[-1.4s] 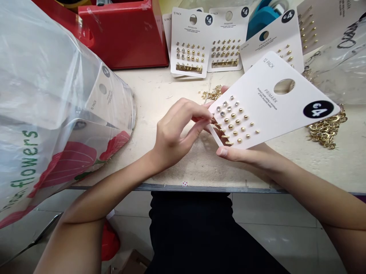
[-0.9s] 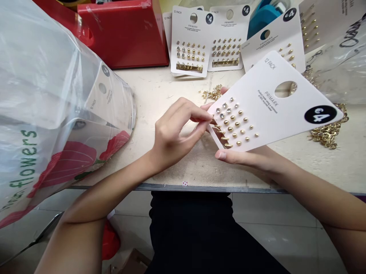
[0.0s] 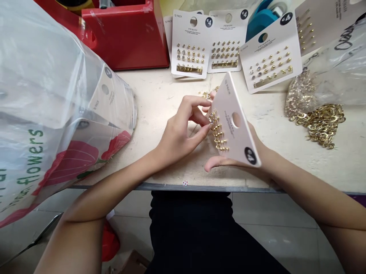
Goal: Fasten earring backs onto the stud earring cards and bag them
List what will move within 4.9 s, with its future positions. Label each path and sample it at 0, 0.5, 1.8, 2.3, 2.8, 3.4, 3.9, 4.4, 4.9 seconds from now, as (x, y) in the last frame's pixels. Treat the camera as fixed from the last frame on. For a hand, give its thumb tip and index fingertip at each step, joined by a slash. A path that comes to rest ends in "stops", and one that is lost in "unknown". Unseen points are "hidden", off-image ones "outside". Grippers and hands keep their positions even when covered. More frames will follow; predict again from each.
white card of gold stud earrings: (232, 123) (205, 140) hidden (197, 140) (197, 140) (199, 134) (202, 133) (209, 133) (198, 129)
left hand: (213, 127)/(214, 109) (214, 134)/(207, 117) unknown
right hand: (201, 170)/(204, 96) (212, 176)/(222, 72) (223, 102)/(226, 105) (221, 125)/(224, 125) (219, 125)/(222, 126) (217, 121)/(218, 122) (212, 122)/(217, 124) (211, 123)/(216, 124) (218, 119)/(213, 120)

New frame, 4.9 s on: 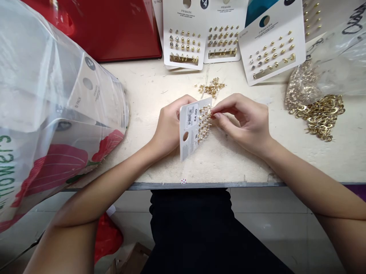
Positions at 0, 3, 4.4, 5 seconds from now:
white card of gold stud earrings: (195, 126) (199, 124) (198, 126) (202, 131)
left hand: (217, 119)/(198, 117) (221, 115)/(196, 119) (224, 122)/(193, 121) (229, 134)/(200, 123)
right hand: (216, 115)/(210, 116) (212, 119)/(219, 119) (218, 117)/(223, 115) (218, 121)/(229, 119)

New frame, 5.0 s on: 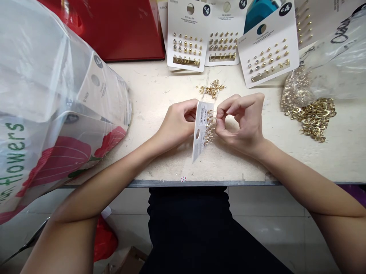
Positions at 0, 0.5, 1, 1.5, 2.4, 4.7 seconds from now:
white card of gold stud earrings: (203, 128) (199, 123) (201, 125) (205, 121) (228, 43) (234, 44)
left hand: (229, 130)/(201, 121) (224, 121)/(193, 121) (227, 124)/(194, 121) (225, 119)/(200, 117) (198, 102)/(198, 104) unknown
right hand: (218, 120)/(229, 117) (225, 110)/(220, 117) (223, 111)/(217, 119) (221, 115)/(214, 113) (231, 62)/(235, 35) (243, 78)/(233, 77)

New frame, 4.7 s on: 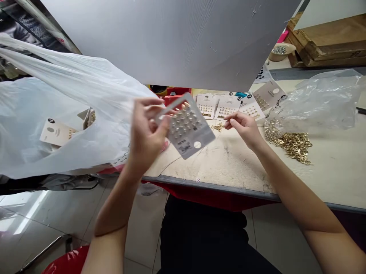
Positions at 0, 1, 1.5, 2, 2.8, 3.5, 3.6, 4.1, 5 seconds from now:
white card of gold stud earrings: (185, 126) (228, 113) (269, 99) (345, 74) (266, 94) (230, 114) stops
left hand: (155, 117)/(145, 102) (209, 126)/(213, 127) (256, 147)/(260, 145) (290, 137)/(292, 140) (238, 138)/(239, 140) (210, 120)/(208, 121) (208, 120)/(210, 121) (210, 122)/(213, 121) (211, 122)/(211, 122)
right hand: (231, 119)/(227, 119) (232, 120)/(229, 107) unknown

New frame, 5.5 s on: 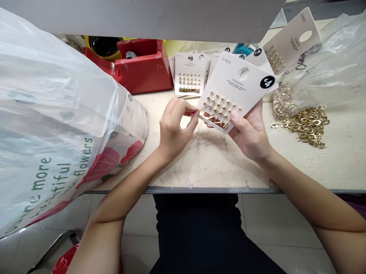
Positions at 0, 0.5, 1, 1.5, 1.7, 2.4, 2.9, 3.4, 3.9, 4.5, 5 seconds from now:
white card of gold stud earrings: (236, 92) (234, 95) (184, 101) (135, 66) (135, 64) (138, 68) (139, 70) (144, 78) (172, 89) (193, 113) (197, 101)
left hand: (197, 111)/(197, 116) (201, 113)/(197, 116) (188, 101)/(184, 108) (174, 90)/(185, 94) (176, 88)/(183, 93) (178, 98)/(168, 88) (177, 99)/(167, 89) (181, 103)/(172, 95) (198, 110)/(190, 106) (208, 121)/(206, 120) (208, 124)/(208, 116)
right hand: (228, 115)/(238, 76) (224, 123)/(231, 83) (245, 102)/(227, 86) (215, 105)/(211, 110) (205, 104)/(203, 109) (198, 102)/(201, 107) (199, 105)/(201, 108) (197, 113)/(199, 115) (199, 121)/(200, 124) (203, 117)/(207, 119) (204, 117)/(207, 117)

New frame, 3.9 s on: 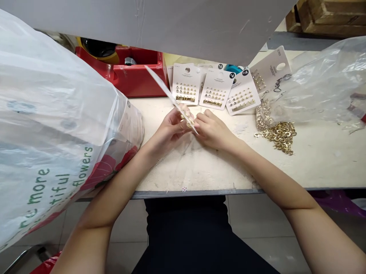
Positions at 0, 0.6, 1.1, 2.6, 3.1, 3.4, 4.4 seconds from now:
white card of gold stud earrings: (174, 102) (192, 124) (196, 114) (201, 127) (202, 136) (200, 134) (204, 132)
left hand: (198, 123)/(189, 118) (205, 133)/(203, 130) (205, 135)/(205, 126) (200, 126)/(195, 125) (199, 126)/(195, 126) (202, 128)/(194, 124) (198, 125)/(195, 125)
right hand: (194, 129)/(195, 131) (201, 129)/(204, 130) (202, 129)/(204, 129) (202, 125)/(203, 126) (201, 125)/(202, 124) stops

